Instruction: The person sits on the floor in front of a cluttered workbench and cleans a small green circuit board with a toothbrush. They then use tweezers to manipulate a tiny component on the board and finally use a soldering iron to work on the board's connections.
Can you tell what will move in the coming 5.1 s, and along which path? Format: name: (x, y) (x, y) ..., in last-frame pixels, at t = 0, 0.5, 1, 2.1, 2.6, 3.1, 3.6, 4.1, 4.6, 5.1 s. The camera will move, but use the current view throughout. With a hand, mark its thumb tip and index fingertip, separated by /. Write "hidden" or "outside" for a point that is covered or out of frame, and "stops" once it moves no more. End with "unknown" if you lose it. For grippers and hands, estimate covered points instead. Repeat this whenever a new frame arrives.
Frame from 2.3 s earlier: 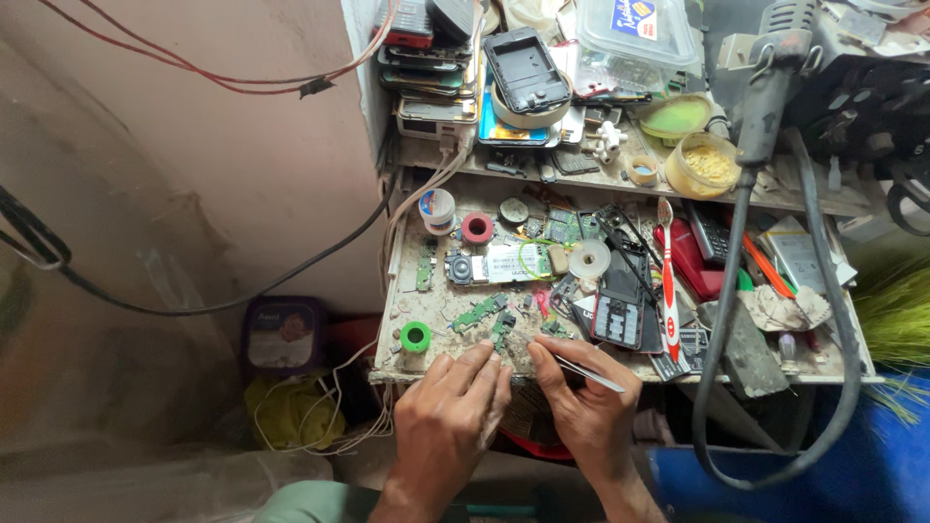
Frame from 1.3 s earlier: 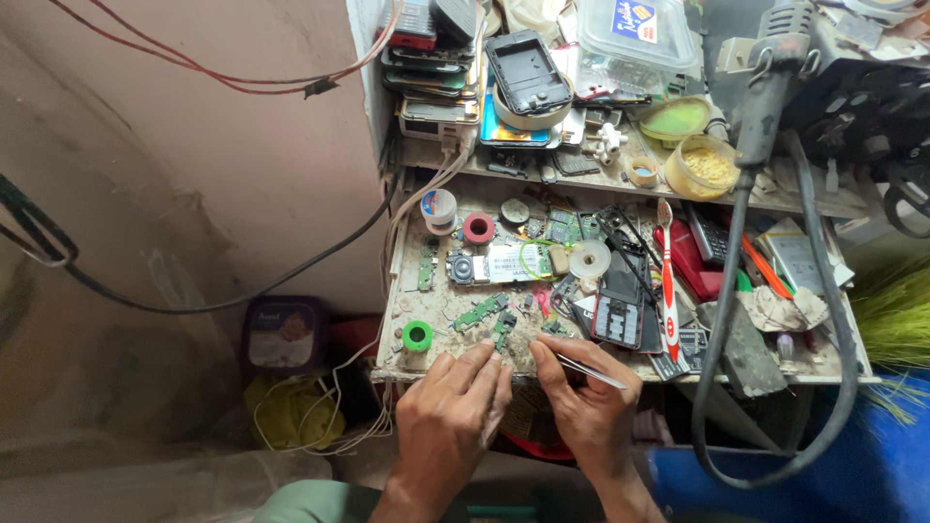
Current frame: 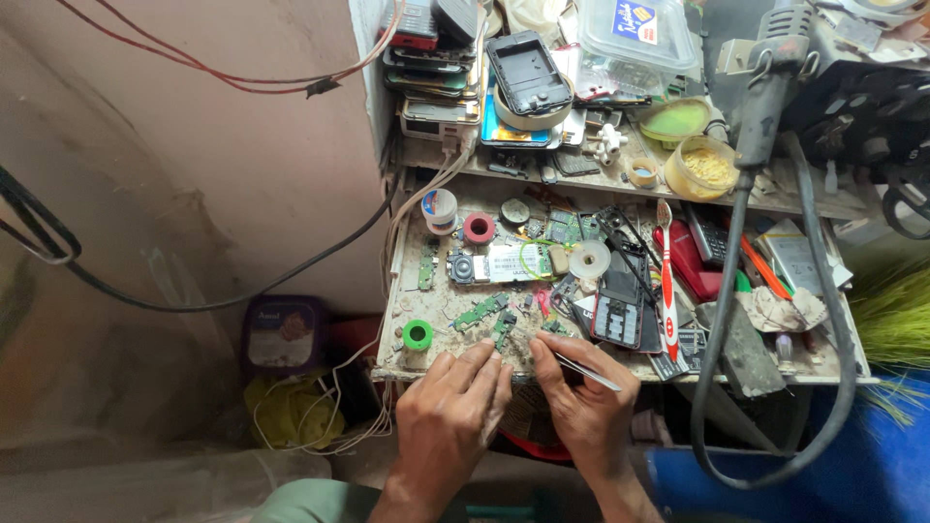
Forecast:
metal tweezers: (586, 372) (585, 372) (585, 372) (586, 371) (585, 371) (586, 371) (585, 369) (588, 366) (629, 374) (680, 495)
left hand: (505, 371)/(495, 359) (505, 373)/(495, 358) (507, 372)/(496, 358) (505, 373)/(495, 357) (505, 372)/(494, 357) (505, 373)/(494, 358) (505, 372)/(494, 357) (507, 372)/(496, 357) (510, 382)/(498, 360) (530, 456)/(521, 441)
right hand: (537, 349)/(543, 335) (536, 349)/(542, 336) (536, 348)/(542, 337) (534, 352)/(540, 339) (534, 352)/(540, 339) (535, 351)/(540, 338) (534, 352)/(539, 337) (537, 350)/(541, 336) (583, 368)/(582, 343) (672, 494)/(654, 489)

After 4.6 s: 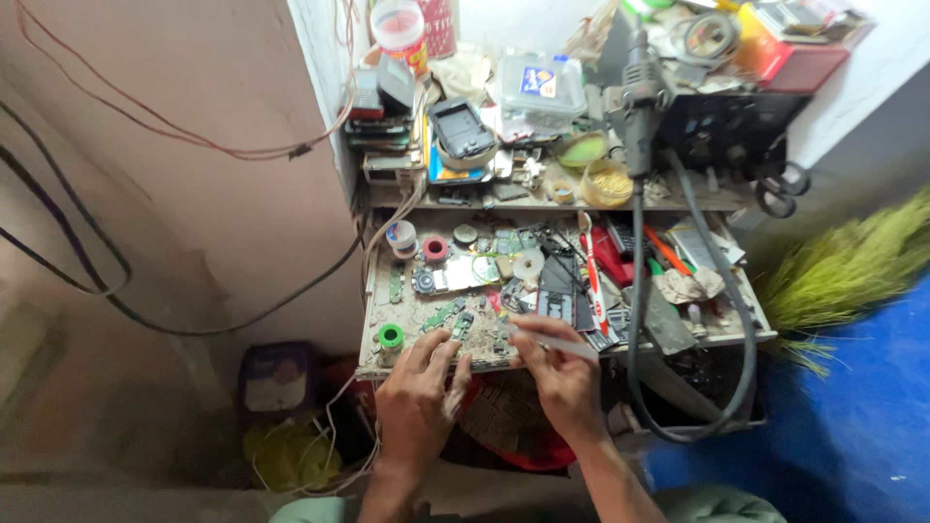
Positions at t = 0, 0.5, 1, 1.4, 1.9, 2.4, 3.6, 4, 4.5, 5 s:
metal tweezers: (557, 343) (628, 454) hidden hidden hidden hidden hidden hidden hidden hidden
orange utility knife: (667, 253) (667, 253) (667, 253) (667, 253) (681, 246) (731, 224) (498, 223) (496, 226) (515, 233) (523, 325)
left hand: (464, 359)/(454, 343) (487, 419)/(478, 407) (490, 486)/(475, 503) (479, 485)/(478, 446) (476, 486)/(476, 453) (478, 484)/(478, 457) (511, 265)/(470, 254) (508, 264)/(471, 251) (482, 275)/(461, 262) (463, 350)/(449, 331)
right hand: (521, 342)/(519, 325) (619, 452)/(608, 454) (633, 336)/(646, 303) (646, 284)/(644, 279) (695, 258)/(705, 250) (726, 215)/(733, 203) (507, 254)/(505, 231) (497, 233)/(497, 229) (513, 235)/(513, 226) (531, 336)/(527, 318)

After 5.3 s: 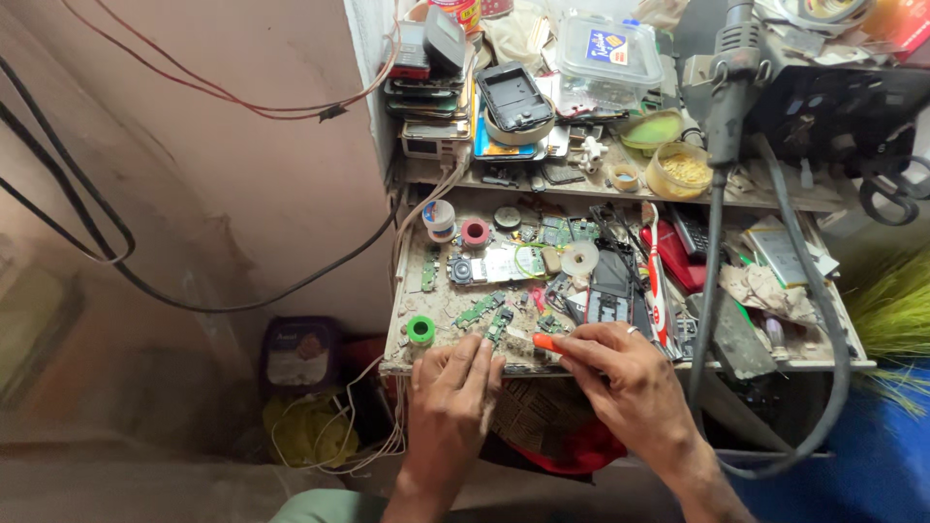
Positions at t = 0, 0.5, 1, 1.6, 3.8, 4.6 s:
orange utility knife: (557, 344) (548, 348) (547, 350) (709, 285) (712, 303) (712, 303)
left hand: (498, 362)/(483, 340) (497, 361)/(481, 340) (497, 363)/(481, 341) (497, 362)/(484, 343) (35, 73)/outside outside/(636, 502)
right hand: (568, 362)/(557, 338) (560, 363)/(547, 343) (560, 364)/(545, 347) (711, 304)/(717, 275) (833, 460)/(864, 435) (772, 502)/(796, 459)

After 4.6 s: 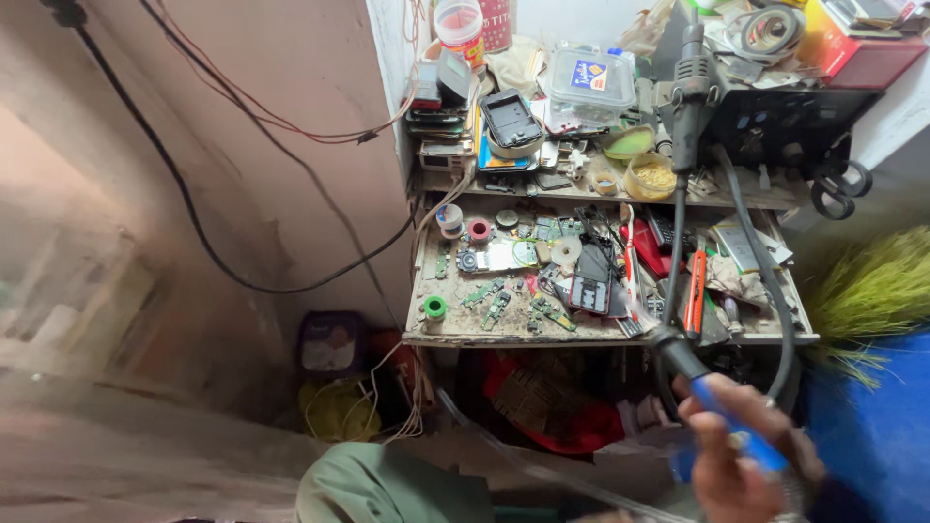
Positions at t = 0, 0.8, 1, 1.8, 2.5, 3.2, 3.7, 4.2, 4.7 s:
orange utility knife: (696, 292) (696, 292) (696, 292) (696, 292) (696, 292) (696, 292) (696, 292) (691, 278) (676, 306)
blue-handled soldering iron: (708, 395) (608, 352) (601, 346) (602, 422) (663, 424) (530, 396) (530, 393) (521, 397) (506, 388)
left hand: (596, 465)/(598, 426) (492, 322)/(483, 307) (490, 317)/(482, 304) (489, 319)/(482, 308) (485, 325)/(479, 311) (439, 339)/(443, 344) (532, 409)/(531, 385) (523, 391)/(536, 380) (504, 371)/(519, 373)
right hand: (694, 416)/(712, 384) (578, 343)/(581, 324) (574, 338)/(572, 324) (594, 413)/(597, 404) (672, 406)/(645, 394) (517, 388)/(520, 369) (527, 401)/(520, 369) (677, 285)/(705, 288) (674, 332)/(682, 313)

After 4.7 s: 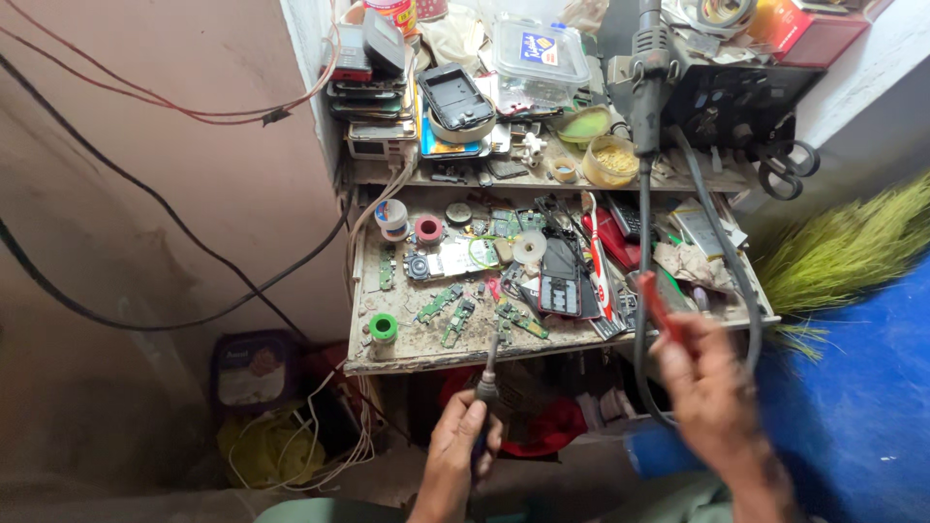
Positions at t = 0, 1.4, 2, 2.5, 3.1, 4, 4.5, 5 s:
orange utility knife: (661, 312) (556, 331) (570, 328) (549, 341) (703, 265) (678, 286) stops
blue-handled soldering iron: (481, 424) (470, 417) (471, 421) (480, 427) (485, 425) (510, 445) (593, 394) (592, 364)
left hand: (477, 404)/(493, 402) (480, 407)/(476, 403) (487, 414)/(465, 406) (468, 399)/(498, 410) (474, 412)/(494, 400) (515, 463)/(480, 429) (460, 353)/(449, 335) (468, 353)/(449, 337)
right hand: (667, 343)/(672, 320) (569, 346)/(557, 316) (584, 341)/(579, 314) (568, 357)/(561, 329) (700, 281)/(708, 254) (516, 460)/(510, 436) (555, 371)/(565, 356) (560, 353)/(555, 341)

